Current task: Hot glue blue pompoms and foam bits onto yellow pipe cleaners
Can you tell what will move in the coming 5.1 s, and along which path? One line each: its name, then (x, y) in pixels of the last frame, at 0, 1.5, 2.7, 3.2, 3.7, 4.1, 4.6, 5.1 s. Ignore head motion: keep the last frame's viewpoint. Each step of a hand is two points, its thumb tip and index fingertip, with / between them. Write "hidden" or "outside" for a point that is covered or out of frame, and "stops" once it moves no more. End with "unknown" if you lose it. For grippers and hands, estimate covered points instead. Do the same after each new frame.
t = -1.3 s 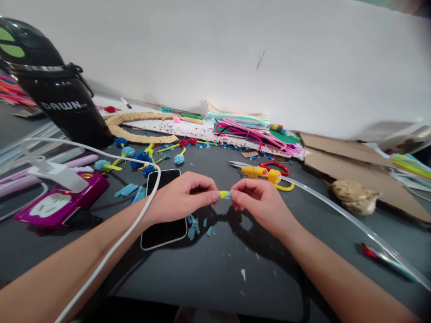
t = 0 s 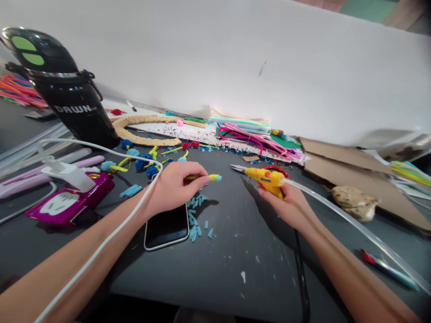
yellow hot glue gun: (267, 179) (266, 194) (269, 190) (263, 183) stops
left hand: (213, 179)/(208, 185) (211, 185)/(209, 187) (212, 184)/(211, 186) (209, 175)/(207, 179) stops
right hand: (260, 188)/(261, 190) (250, 208)/(254, 217) (254, 203)/(258, 213) (253, 191)/(253, 191) (262, 202)/(281, 209) (264, 238)/(287, 252) (203, 236)/(202, 230) (192, 251)/(195, 238)

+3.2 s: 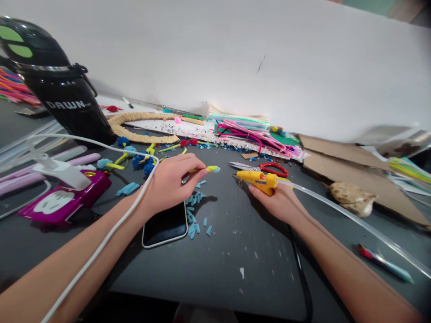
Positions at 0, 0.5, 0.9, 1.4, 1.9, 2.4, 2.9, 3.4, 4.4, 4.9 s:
yellow pipe cleaner with blue tip: (211, 169) (208, 166) (210, 167) (209, 168) (209, 167) (209, 167) (216, 170) (215, 181) (213, 181) (216, 187)
small light blue foam bit: hidden hidden hidden hidden (189, 238) (202, 223) (226, 183) (222, 187) (226, 183) (222, 189)
left hand: (206, 172)/(205, 176) (206, 170)/(203, 174) (207, 170)/(205, 174) (207, 172)/(204, 175) (206, 171)/(204, 175) (208, 170)/(204, 176) (223, 187)/(216, 185) (219, 189)/(212, 195) (210, 182)/(208, 187) (208, 186)/(208, 192)
right hand: (252, 188)/(252, 188) (260, 199)/(280, 205) (263, 234)/(285, 248) (201, 234)/(200, 227) (190, 248)/(194, 235) (205, 216)/(201, 220) (230, 180)/(229, 180) (224, 187)/(221, 189) (230, 186)/(232, 189) (225, 191)/(227, 194)

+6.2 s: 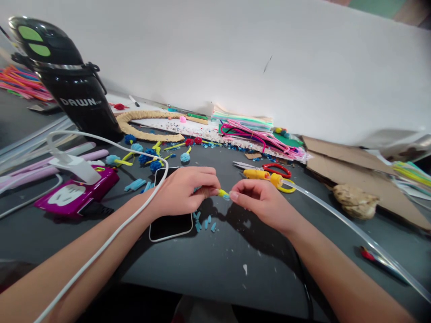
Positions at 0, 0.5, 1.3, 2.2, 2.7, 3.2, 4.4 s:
small light blue foam bit: (227, 196) (228, 189) (228, 190) (229, 189) (227, 187) hidden hidden
left hand: (214, 190)/(214, 197) (218, 185)/(212, 194) (218, 187)/(213, 196) (221, 186)/(216, 194) (215, 184)/(215, 190) (217, 185)/(217, 188) (218, 185)/(209, 193)
right hand: (228, 196)/(231, 201) (235, 187)/(232, 189) (232, 188)/(234, 194) (233, 188)/(234, 195) (235, 188)/(233, 189) (231, 191)/(233, 189) (232, 192)/(232, 188)

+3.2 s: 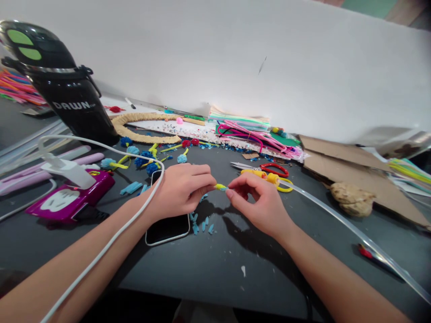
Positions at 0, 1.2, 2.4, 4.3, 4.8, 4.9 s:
yellow pipe cleaner with blue tip: (219, 187) (218, 186) (220, 189) (215, 168) (217, 176) (217, 176)
yellow hot glue gun: (264, 176) (264, 176) (264, 176) hidden (268, 193) (268, 193)
left hand: (213, 187)/(214, 189) (214, 186)/(205, 195) (216, 189)/(208, 199) (211, 169)/(208, 177) (211, 178)/(207, 181) (211, 178)/(207, 181)

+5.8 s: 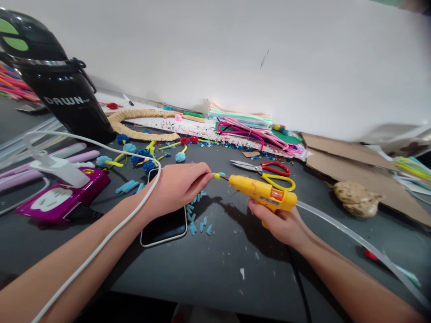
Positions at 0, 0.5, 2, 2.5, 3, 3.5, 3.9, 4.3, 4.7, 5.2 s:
yellow pipe cleaner with blue tip: (216, 176) (216, 177) (212, 166) (207, 159) (206, 157) (205, 159) (206, 161) (212, 171) stops
yellow hot glue gun: (267, 193) (267, 193) (268, 183) (272, 184) stops
small light blue foam bit: hidden hidden hidden hidden hidden (194, 197) (212, 194) (218, 186) (216, 182) (220, 183)
left hand: (211, 177)/(206, 180) (210, 178)/(206, 181) (206, 166)/(202, 175) (201, 160)/(199, 168) (200, 158)/(199, 165) (200, 159)/(199, 167) (211, 170)/(204, 177) (215, 185)/(209, 188) (218, 182)/(208, 190) (219, 180)/(208, 189)
right hand: (251, 204)/(250, 210) (251, 205)/(251, 211) (255, 193)/(260, 196) (273, 215)/(303, 232) (208, 213)/(200, 206) (199, 201)/(200, 204) (219, 192)/(221, 199) (221, 187)/(219, 189) (217, 186)/(218, 188) (221, 184)/(223, 187)

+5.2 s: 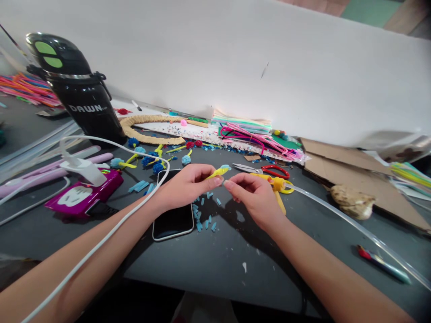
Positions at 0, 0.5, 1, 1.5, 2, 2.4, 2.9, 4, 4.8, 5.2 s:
yellow pipe cleaner with blue tip: (220, 171) (220, 171) (221, 175) (222, 177) (222, 178) (222, 178) (221, 177) (220, 175) (222, 179) (222, 182)
left hand: (224, 180)/(213, 188) (217, 175)/(213, 184) (218, 178)/(215, 185) (220, 181)/(217, 187) (219, 181)/(215, 190) (220, 181)/(217, 188) (215, 181)/(217, 185) (216, 175)/(212, 185) (219, 176)/(205, 190) (221, 178)/(206, 192)
right hand: (226, 184)/(227, 187) (231, 180)/(231, 182) (231, 178)/(231, 183) (232, 177)/(233, 182) (234, 177)/(235, 183) (232, 178)/(234, 185) (229, 180)/(230, 185) (230, 181)/(230, 182) (236, 178)/(230, 175) (234, 181)/(229, 181)

